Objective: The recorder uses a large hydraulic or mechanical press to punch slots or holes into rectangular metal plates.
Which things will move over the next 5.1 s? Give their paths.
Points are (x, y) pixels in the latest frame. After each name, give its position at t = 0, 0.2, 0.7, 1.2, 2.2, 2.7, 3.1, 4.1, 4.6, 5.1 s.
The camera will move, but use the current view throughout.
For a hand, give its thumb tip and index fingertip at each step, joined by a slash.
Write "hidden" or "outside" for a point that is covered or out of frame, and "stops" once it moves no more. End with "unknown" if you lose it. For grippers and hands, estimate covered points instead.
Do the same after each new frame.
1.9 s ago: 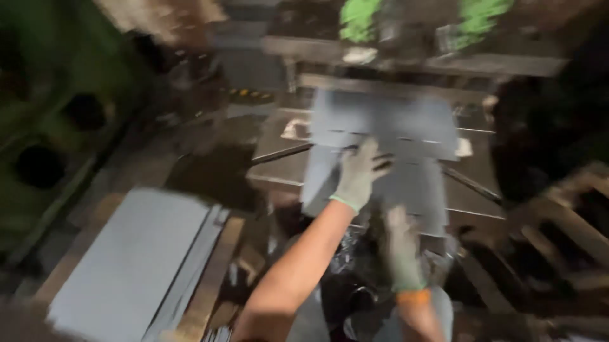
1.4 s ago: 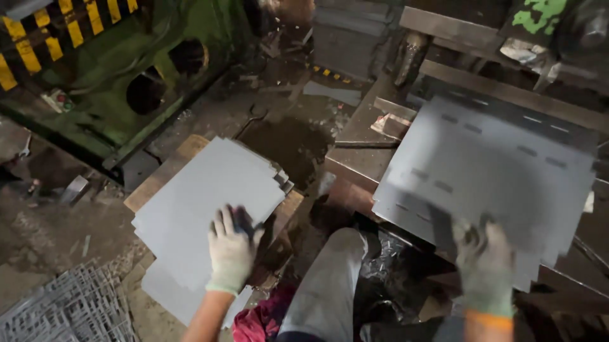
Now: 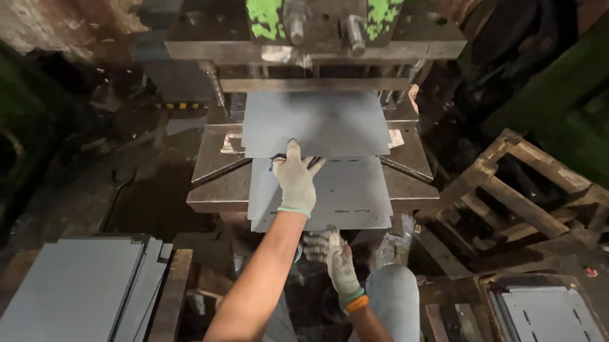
grey metal plate: (316, 123) (312, 130) (313, 139) (308, 176) (322, 240) (324, 238) (264, 198) (312, 124) (317, 118) (317, 186)
grey metal plate: (71, 293) (71, 293) (71, 293) outside (324, 122) (321, 123) (320, 118) (300, 255) (277, 229) (304, 121)
left hand: (292, 142)/(295, 148) (291, 140)/(295, 146) (157, 263)/(115, 261) (63, 314)/(51, 310) (305, 134)/(305, 143) (300, 193)/(299, 199) (211, 212)/(209, 198) (300, 136)/(300, 143) (237, 204)/(247, 212) (279, 146)/(278, 151)
right hand: (341, 241)/(317, 234) (335, 242)/(316, 243) (355, 143)/(336, 146) (341, 202)/(331, 190) (349, 283)/(348, 270) (378, 265)/(365, 251) (345, 140)/(335, 145) (346, 288)/(336, 277) (367, 166)/(345, 160) (350, 222)/(337, 217)

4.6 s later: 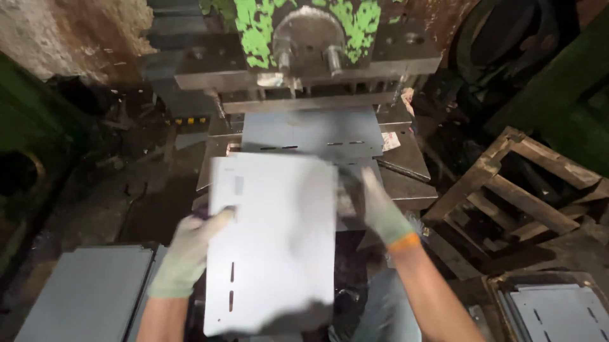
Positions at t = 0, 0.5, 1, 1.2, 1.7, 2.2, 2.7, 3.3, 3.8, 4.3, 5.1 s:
grey metal plate: (312, 133) (317, 198) (325, 205) (325, 205) (325, 205) (325, 205) hidden hidden hidden hidden hidden
grey metal plate: (273, 242) (297, 138) (315, 135) (318, 137) (311, 150) (320, 151) (340, 206) (329, 201) stops
grey metal plate: (86, 296) (86, 296) (86, 296) (86, 296) (86, 296) outside (178, 226) (327, 139) (319, 139) (315, 150) (345, 236)
grey metal plate: hidden hidden hidden hidden hidden hidden (93, 313) (93, 313) (93, 313) (93, 313) (241, 185)
left hand: (234, 219)/(244, 227) (275, 162)/(275, 167) (300, 154)/(301, 164) (302, 154)/(306, 162) (258, 202)/(267, 206) outside/(119, 335) (160, 259)/(174, 272) (309, 154)/(313, 156) (306, 155)/(307, 158) (165, 278)/(125, 285) (210, 222)/(221, 224)
right hand: (362, 177)/(342, 172) (349, 233)/(337, 228) (335, 248)/(328, 250) (326, 240)/(314, 246) (348, 181)/(331, 186) (338, 169)/(334, 168) (346, 247)/(341, 235) (343, 241)/(332, 233) (347, 236)/(334, 232) (358, 152)/(342, 151) (361, 272)/(355, 257)

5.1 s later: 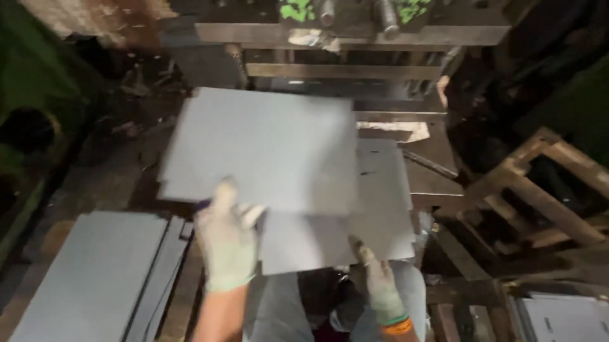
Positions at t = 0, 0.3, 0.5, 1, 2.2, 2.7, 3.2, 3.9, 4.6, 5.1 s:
grey metal plate: (357, 219) (339, 228) (334, 234) (332, 245) (344, 117) (340, 121) (344, 116) (345, 178) (339, 182) (339, 182)
grey metal plate: (262, 152) (341, 119) (342, 121) (344, 125) (322, 235) (320, 251) (297, 215) (347, 108) (342, 119) (361, 126)
left hand: (228, 184)/(238, 188) (321, 134)/(320, 142) (323, 134)/(322, 141) (324, 132)/(324, 141) (329, 134)/(326, 139) (325, 135)/(324, 142) (270, 198)/(278, 205) (340, 129)/(338, 132) (335, 129)/(333, 138) (190, 223)/(170, 236)
right hand: (368, 256)/(362, 241) (364, 269)/(361, 251) (356, 279)/(361, 259) (368, 283)/(356, 269) (364, 276)/(352, 264) (366, 290)/(356, 276) (390, 157)/(366, 153) (365, 230)/(358, 220) (356, 220)/(338, 228) (382, 140)/(368, 137)

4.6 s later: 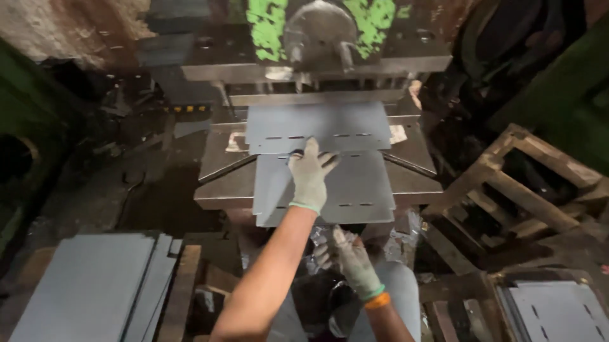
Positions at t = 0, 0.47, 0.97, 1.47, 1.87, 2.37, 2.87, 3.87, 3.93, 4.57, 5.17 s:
grey metal plate: (319, 128) (339, 134) (322, 195) (354, 174) stops
grey metal plate: (84, 289) (84, 289) (79, 289) (296, 156) (329, 134) (324, 138) (326, 131) (332, 244) (331, 242) (334, 253) (277, 194)
grey metal plate: hidden hidden (91, 300) (91, 300) (91, 300) (91, 300) outside (331, 128) (334, 127) (343, 133) (339, 126)
left hand: (311, 140)/(310, 149) (170, 249)/(152, 264) (115, 306)/(104, 296) (267, 180)/(263, 192) (309, 149)/(308, 155) (305, 150)/(309, 152) (150, 306)/(97, 311) (312, 144)/(311, 152) (311, 144)/(311, 150) (323, 151)/(321, 159) (237, 212)/(245, 208)
right hand: (341, 228)/(325, 237) (359, 147)/(345, 145) (347, 227)/(337, 219) (342, 249)/(332, 236) (346, 239)/(332, 229) (354, 222)/(331, 222) (361, 141)/(340, 145) (361, 292)/(365, 275) (362, 291)/(365, 276) (372, 289)/(364, 273) (354, 181)/(341, 174)

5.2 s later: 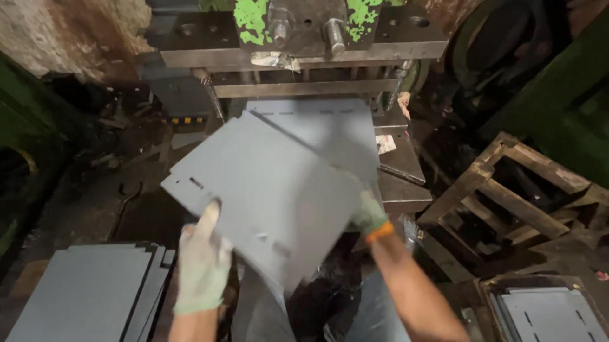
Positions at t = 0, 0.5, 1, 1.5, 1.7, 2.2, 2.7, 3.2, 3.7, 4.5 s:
grey metal plate: (262, 198) (319, 131) (318, 135) (316, 131) (325, 133) (319, 202) (320, 203) (320, 203) (320, 203) hidden
grey metal plate: (324, 131) (324, 250) (317, 263) (278, 241) (261, 202) (312, 134) (308, 129) (313, 139) (305, 169) (329, 221)
grey metal plate: (84, 295) (84, 295) (84, 295) (84, 295) (84, 295) (84, 295) (84, 295) (84, 295) (84, 295) (207, 227)
left hand: (223, 215)/(231, 212) (309, 149)/(306, 155) (307, 147)/(307, 153) (230, 211)/(243, 222) (215, 207)/(219, 222) (300, 153)/(301, 157) (300, 150)/(299, 156) (308, 149)/(308, 154) (175, 261)/(154, 264) (164, 259)/(180, 288)
right hand: (344, 186)/(332, 178) (358, 293)/(343, 279) (361, 307)/(349, 293) (363, 168)/(343, 164) (354, 175)/(345, 170) (350, 245)/(339, 239) (347, 239)/(342, 232) (356, 237)/(337, 242) (351, 192)/(342, 190) (347, 261)/(334, 250)

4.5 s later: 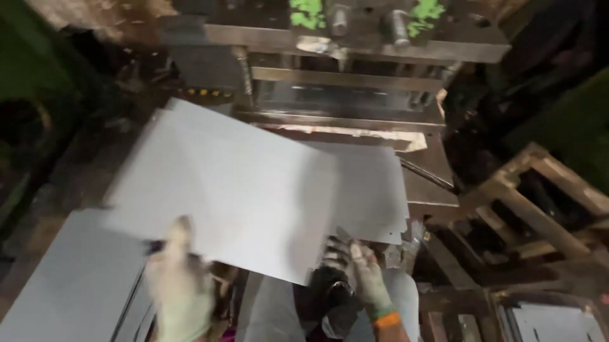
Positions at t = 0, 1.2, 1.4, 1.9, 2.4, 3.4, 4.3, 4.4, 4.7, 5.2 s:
grey metal plate: (226, 190) (341, 122) (335, 131) (348, 124) (365, 204) (336, 228) (294, 157) (312, 131) (346, 117) (340, 126)
grey metal plate: (76, 280) (76, 280) (76, 280) (80, 303) (226, 182) (348, 125) (380, 125) (343, 195) (341, 224) (334, 239)
left hand: (180, 220)/(194, 250) (319, 134)/(320, 142) (304, 146)/(310, 152) (167, 289)/(128, 281) (193, 219)/(205, 251) (325, 135)/(324, 145) (256, 173)/(257, 188) (293, 153)/(291, 156) (336, 136)/(330, 143) (329, 137)/(326, 145)
right hand: (352, 241)/(340, 231) (376, 203)/(355, 196) (375, 155)/(364, 154) (376, 143)/(363, 139) (372, 241)/(361, 225) (370, 275)/(357, 261) (364, 181)/(348, 176) (366, 230)/(354, 222) (369, 274)/(355, 260) (365, 290)/(352, 274)

